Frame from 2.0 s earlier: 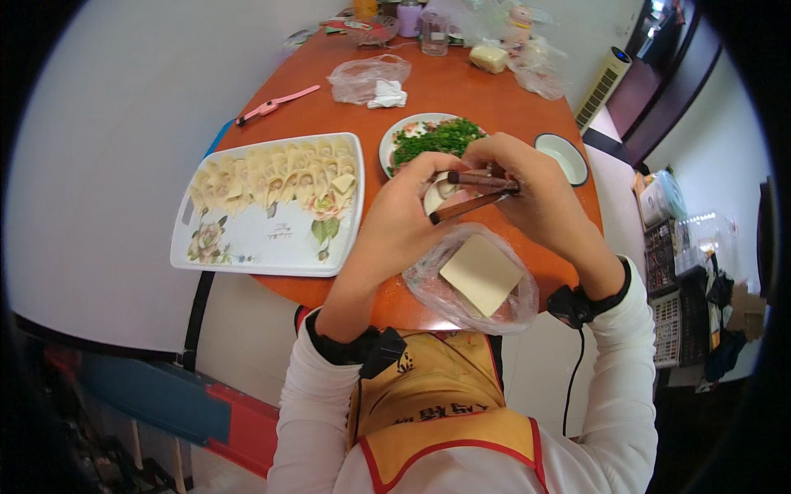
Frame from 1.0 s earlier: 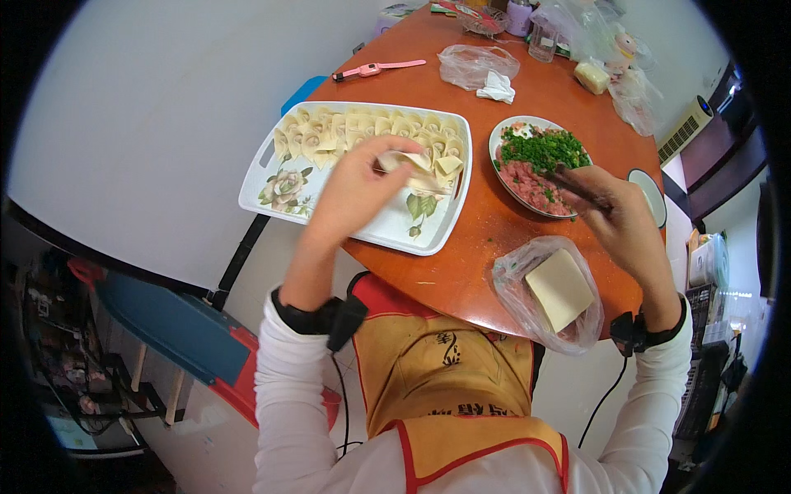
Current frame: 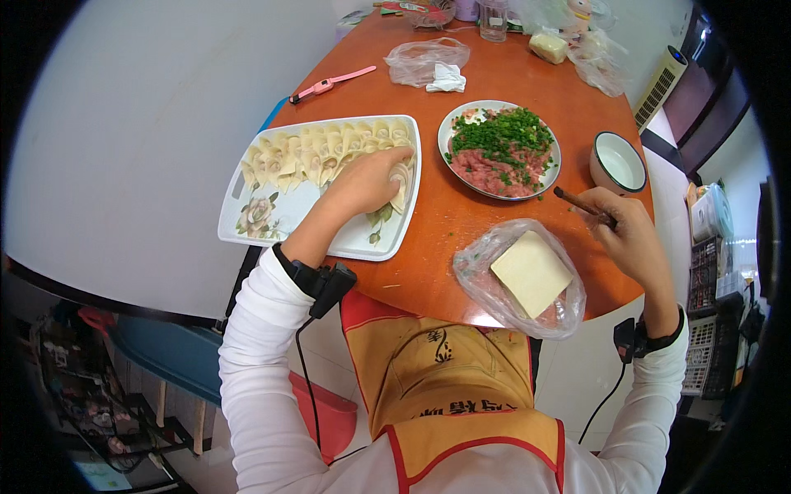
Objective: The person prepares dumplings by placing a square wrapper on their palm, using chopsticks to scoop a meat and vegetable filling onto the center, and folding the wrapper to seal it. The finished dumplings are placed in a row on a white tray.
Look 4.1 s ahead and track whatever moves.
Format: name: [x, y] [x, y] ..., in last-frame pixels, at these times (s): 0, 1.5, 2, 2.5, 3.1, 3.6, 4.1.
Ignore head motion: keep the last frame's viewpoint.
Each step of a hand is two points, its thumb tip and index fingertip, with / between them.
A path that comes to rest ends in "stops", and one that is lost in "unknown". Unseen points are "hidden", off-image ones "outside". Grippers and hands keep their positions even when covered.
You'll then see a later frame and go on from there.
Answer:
dark wooden chopsticks: [585, 207] [555, 291] [561, 287] [542, 265] [550, 253] [633, 143] [619, 143]
square dumpling wrapper: [531, 273] [531, 273] [524, 264] [528, 268] [529, 277] [491, 230] [451, 153]
left hand: [392, 179]/[405, 154] [382, 208]/[388, 184] [417, 246]/[430, 228] [422, 254]/[438, 239] [510, 236]/[544, 237] [477, 212]/[502, 198] [442, 135]/[456, 118]
right hand: [593, 219]/[584, 207] [547, 319]/[541, 293] [544, 308]/[542, 288] [548, 281]/[544, 267] [544, 268]/[548, 259] [661, 109]/[631, 127] [603, 122]/[602, 139]

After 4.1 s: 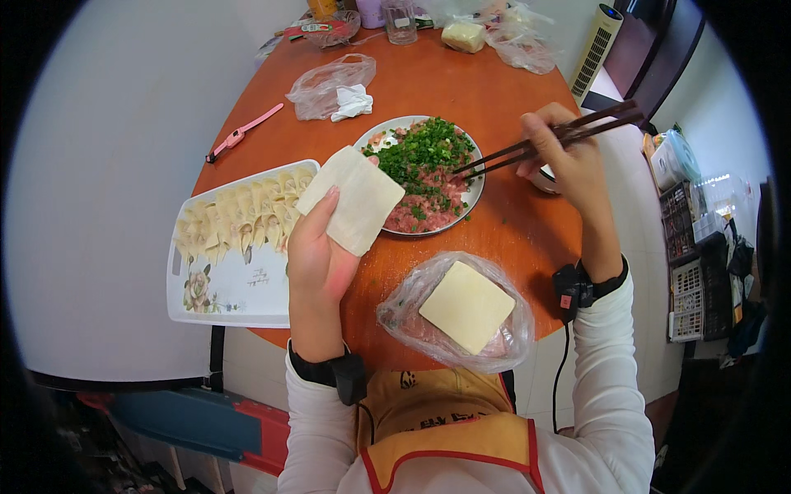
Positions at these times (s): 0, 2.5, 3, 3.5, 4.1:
dark wooden chopsticks: [550, 140] [526, 142] [540, 135] [466, 257] [522, 265]
square dumpling wrapper: [351, 200] hidden [357, 204] [390, 212] [389, 207]
right hand: [525, 120]/[529, 138] [517, 113]/[514, 134] [559, 98]/[549, 119] [468, 292]/[476, 274] [525, 323]/[542, 283]

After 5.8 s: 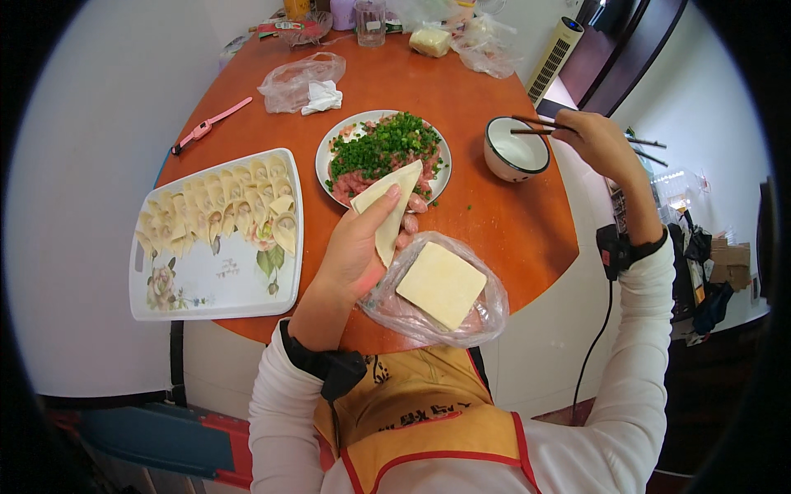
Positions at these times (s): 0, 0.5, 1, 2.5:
dark wooden chopsticks: [586, 135] [489, 166] [470, 143] [441, 219]
square dumpling wrapper: [389, 205] [382, 204] [367, 179] [390, 212]
left hand: [393, 188]/[413, 182] [390, 183]/[408, 178] [370, 168]/[388, 148] [401, 239]/[395, 196]
right hand: [558, 133]/[561, 128] [473, 176]/[487, 167] [458, 166]/[466, 151] [442, 217]/[430, 203]

